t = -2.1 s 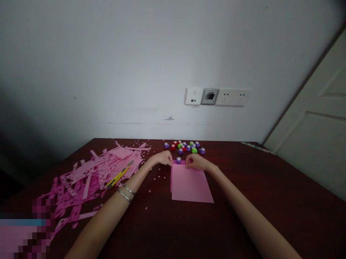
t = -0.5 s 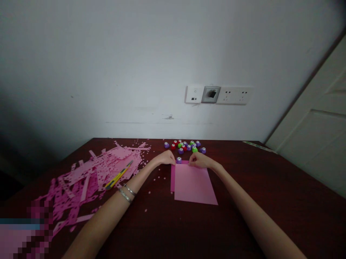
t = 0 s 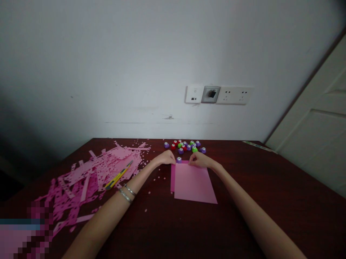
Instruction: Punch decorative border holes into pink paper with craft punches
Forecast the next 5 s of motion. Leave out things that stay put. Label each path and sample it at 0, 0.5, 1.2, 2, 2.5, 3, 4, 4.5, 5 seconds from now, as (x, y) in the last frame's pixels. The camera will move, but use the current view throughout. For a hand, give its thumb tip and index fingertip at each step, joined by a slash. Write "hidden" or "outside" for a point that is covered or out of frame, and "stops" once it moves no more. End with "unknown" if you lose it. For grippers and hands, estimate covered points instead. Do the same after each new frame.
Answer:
left hand: (176, 164)/(175, 165) (174, 162)/(175, 164) (174, 159)/(179, 159) (174, 157)/(177, 158) (179, 155)/(176, 159) (180, 159)/(177, 161) (180, 160)/(179, 161) (177, 149)/(176, 151) (187, 187)/(185, 172)
right hand: (190, 164)/(190, 166) (190, 163)/(190, 166) (190, 162)/(191, 165) (190, 161)/(191, 164) (184, 155)/(185, 158) (181, 160)/(182, 162) (181, 160)/(180, 161) (182, 158)/(182, 158) (181, 163)/(178, 158)

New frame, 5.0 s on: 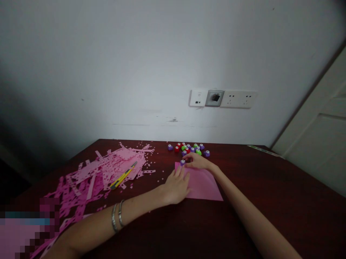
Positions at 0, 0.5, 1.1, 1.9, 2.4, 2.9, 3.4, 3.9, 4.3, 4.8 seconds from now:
purple craft punch: (183, 163) (183, 161) (227, 168) (232, 172) stops
purple craft punch: (184, 153) (184, 153) (184, 153) (184, 153) (185, 153) (184, 153) (185, 152) (183, 160) stops
left hand: (191, 189)/(189, 174) (189, 196)/(187, 178) (189, 193)/(187, 178) (179, 161)/(178, 159) (185, 155)/(180, 157) (185, 156)/(181, 157) (185, 155)/(180, 156) (183, 163)/(181, 163) (182, 164)/(180, 161) (179, 168)/(179, 166)
right hand: (185, 165)/(182, 160) (184, 163)/(185, 163) (227, 170)/(225, 167) (233, 168)/(229, 162) (190, 153)/(187, 151) (188, 155)/(185, 153) (186, 155)/(187, 156) (186, 163)/(184, 162) (187, 163)/(186, 162) (190, 167)/(189, 166)

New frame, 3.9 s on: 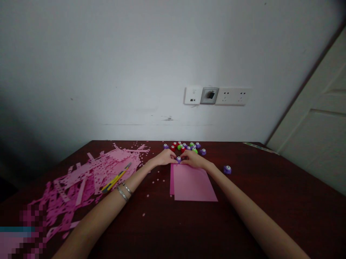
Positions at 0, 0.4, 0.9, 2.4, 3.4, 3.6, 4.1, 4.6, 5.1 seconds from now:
right hand: (181, 162)/(180, 162) (183, 163)/(181, 162) (186, 167)/(185, 165) (187, 163)/(188, 167) (188, 162)/(189, 166) (188, 162)/(189, 166) (187, 161)/(188, 165) (187, 161)/(188, 164) (186, 159)/(188, 161)

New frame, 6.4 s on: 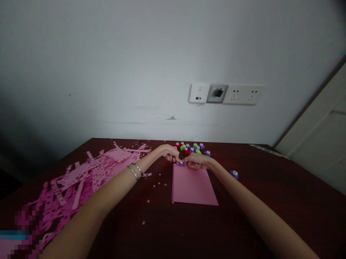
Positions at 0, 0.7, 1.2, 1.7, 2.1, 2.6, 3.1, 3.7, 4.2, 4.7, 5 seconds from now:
purple craft punch: (181, 163) (181, 164) (181, 164) (181, 163) (181, 163) (183, 161) (213, 172) (238, 188) stops
left hand: (182, 165)/(177, 163) (181, 165)/(179, 165) (181, 166)/(177, 164) (183, 160)/(176, 161) (186, 190)/(183, 175) (190, 199)/(186, 179) (190, 201)/(186, 181) (194, 199)/(188, 178) (172, 152)/(171, 151) (175, 151)/(175, 152) (174, 151)/(175, 152)
right hand: (182, 162)/(189, 163) (183, 162)/(190, 165) (182, 161)/(191, 166) (183, 159)/(189, 162) (184, 165)/(181, 160) (185, 163)/(182, 160) (216, 176)/(212, 171) (240, 192)/(236, 186) (200, 163)/(198, 162) (181, 153)/(178, 152) (180, 153)/(177, 150)

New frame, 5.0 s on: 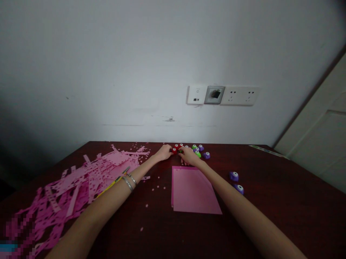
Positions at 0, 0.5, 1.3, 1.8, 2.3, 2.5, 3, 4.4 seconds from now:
red craft punch: (175, 151) (178, 151) (184, 163) stops
left hand: (173, 153)/(174, 154) (177, 154)/(178, 154) (181, 165)/(183, 164) (181, 166)/(182, 165) (179, 171)/(177, 168) (177, 174)/(176, 170) (177, 172)/(175, 171) (176, 167)/(174, 169)
right hand: (179, 155)/(176, 152) (181, 153)/(179, 150) (187, 166)/(184, 164) (187, 167)/(184, 167) (192, 169)/(192, 166) (193, 172)/(192, 169) (192, 171)/(192, 172) (193, 167)/(194, 170)

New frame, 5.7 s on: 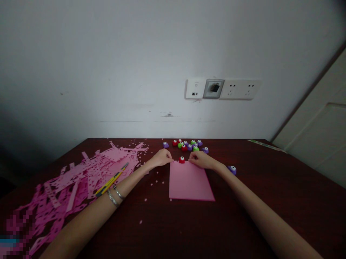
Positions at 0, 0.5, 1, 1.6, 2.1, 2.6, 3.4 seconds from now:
left hand: (173, 161)/(172, 162) (173, 160)/(172, 162) (176, 154)/(173, 157) (184, 160)/(179, 162) (181, 161)/(179, 161) unknown
right hand: (190, 160)/(191, 162) (190, 160)/(191, 162) (188, 153)/(192, 157) (183, 160)/(188, 162) (184, 160)/(190, 161) (183, 159)/(192, 161) (184, 155)/(188, 158)

